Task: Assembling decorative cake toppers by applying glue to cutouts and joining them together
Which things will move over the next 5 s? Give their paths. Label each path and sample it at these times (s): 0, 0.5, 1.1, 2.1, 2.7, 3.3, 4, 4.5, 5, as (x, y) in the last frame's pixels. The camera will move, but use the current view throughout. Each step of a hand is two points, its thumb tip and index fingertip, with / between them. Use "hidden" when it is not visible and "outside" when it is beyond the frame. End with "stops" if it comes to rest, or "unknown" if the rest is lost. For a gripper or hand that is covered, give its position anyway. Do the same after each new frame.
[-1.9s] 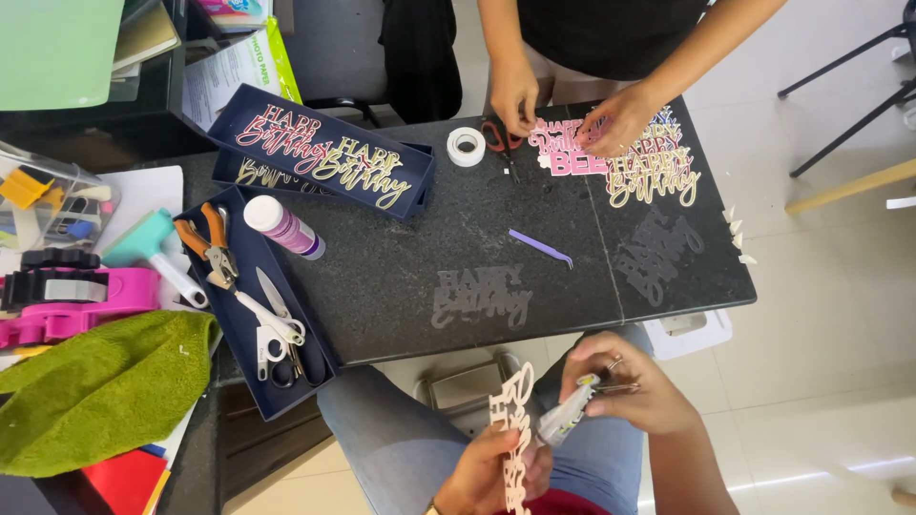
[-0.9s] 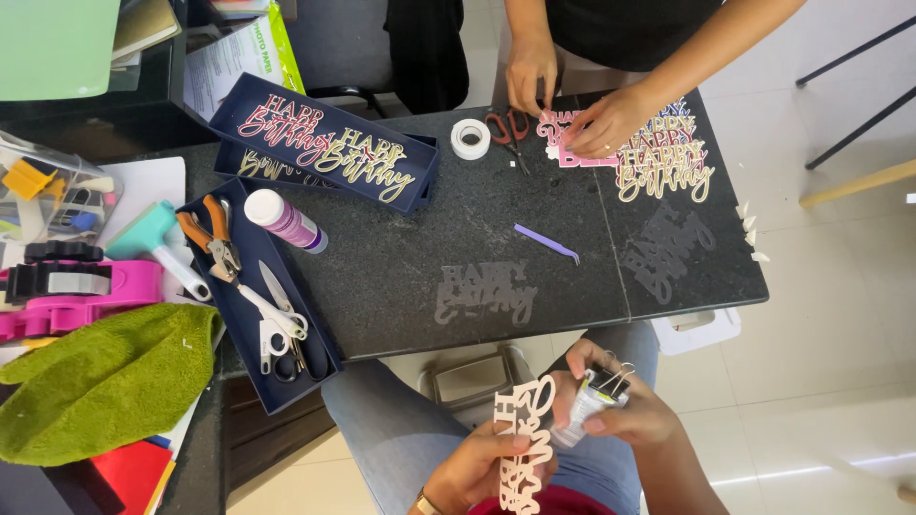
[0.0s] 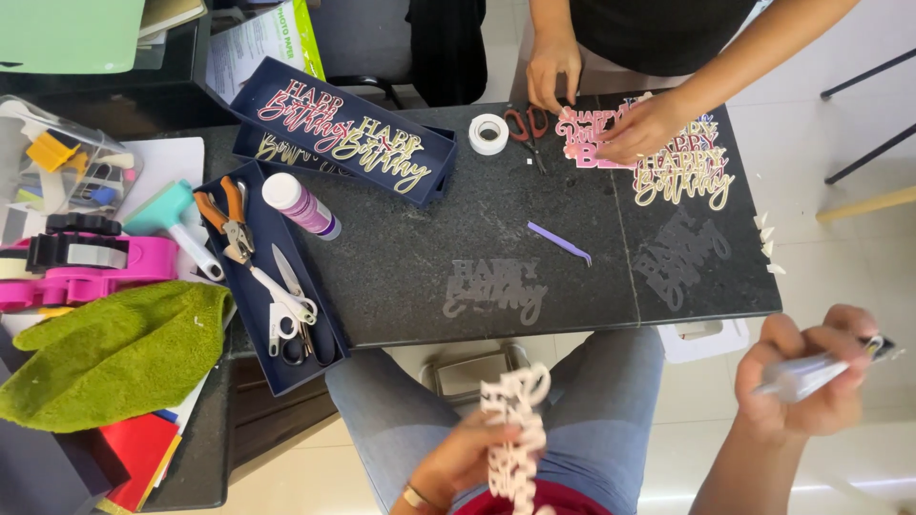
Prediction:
white Happy Birthday cutout: (515, 433) (395, 268) (389, 271) (417, 276) (520, 360) (562, 445) (559, 448) (554, 451) (562, 453)
glue tube with binder clip: (816, 372) (864, 357) (866, 361) hidden (694, 362) (698, 488) (674, 488) (674, 489) (686, 482)
left hand: (519, 431)/(530, 416) (385, 262)/(397, 264) (380, 266)/(365, 278) (410, 265)/(419, 261) (515, 360)/(517, 318) (548, 444)/(579, 393) (549, 453)/(573, 395) stops
right hand: (847, 371)/(868, 338) (904, 360)/(902, 344) (905, 366)/(897, 348) outside (679, 355)/(663, 326) (695, 505)/(705, 451) (675, 510)/(689, 461) (674, 504)/(691, 460) (690, 495)/(713, 461)

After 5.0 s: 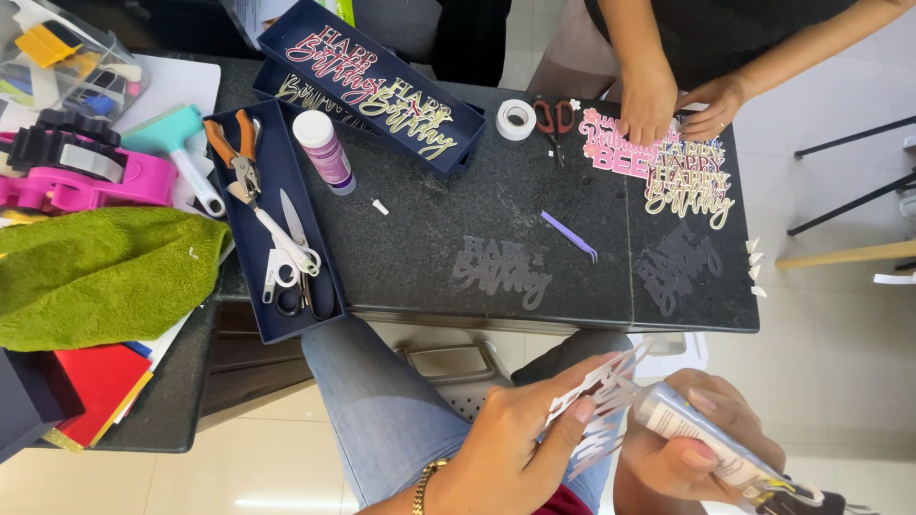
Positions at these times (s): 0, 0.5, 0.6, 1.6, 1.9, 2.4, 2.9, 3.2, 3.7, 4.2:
glue tube with binder clip: (707, 446) (716, 441) (715, 441) (735, 432) (742, 427) (747, 421) (740, 430) (731, 431) (721, 447) (709, 458)
right hand: (715, 456)/(733, 431) (724, 446)/(731, 421) (725, 445)/(728, 418) (744, 434)/(754, 414) (749, 423)/(756, 402) (752, 416)/(759, 401) (748, 427)/(755, 409) (738, 429)/(752, 411) (725, 449)/(749, 432) (710, 465)/(720, 431)

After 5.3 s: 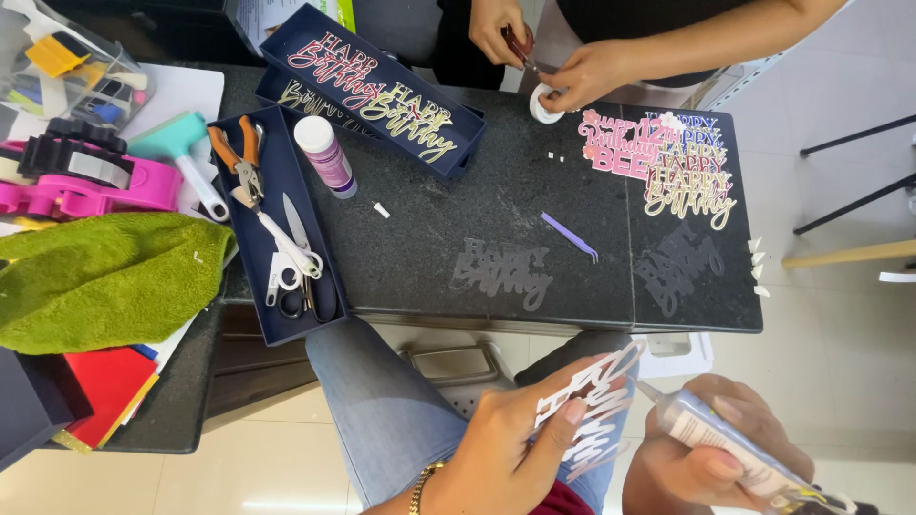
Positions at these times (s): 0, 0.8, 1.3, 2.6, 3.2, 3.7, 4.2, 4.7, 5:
white Happy Birthday cutout: (591, 405) (587, 403) (586, 405) (552, 375) (555, 365) (570, 373) (579, 377) (576, 373) (575, 370)
glue tube with binder clip: (727, 451) (672, 459) (687, 455) (739, 420) (820, 402) (763, 442) (656, 449) (648, 444) (649, 436)
left hand: (581, 407)/(612, 355) (576, 404)/(605, 353) (576, 408)/(608, 355) (540, 350)/(561, 338) (554, 362)/(543, 319) (566, 374)/(562, 339) (569, 394)/(572, 356) stops
right hand: (732, 468)/(744, 429) (639, 439)/(657, 414) (670, 448)/(673, 406) (710, 388)/(722, 406) (834, 424)/(784, 399) (716, 413)/(727, 417) (636, 435)/(654, 407) (630, 431)/(644, 403) (629, 423)/(646, 397)

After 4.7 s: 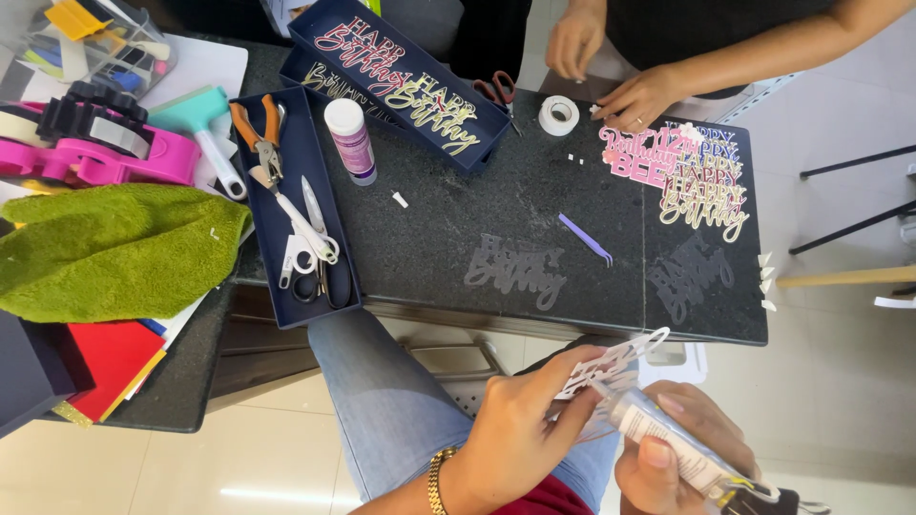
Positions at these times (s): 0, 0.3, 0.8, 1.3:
glue tube with binder clip: (678, 449) (678, 442) (682, 437) (692, 435)
right hand: (660, 435)/(674, 408) (659, 428)/(675, 402) (662, 424)/(679, 400) (674, 424)/(699, 408)

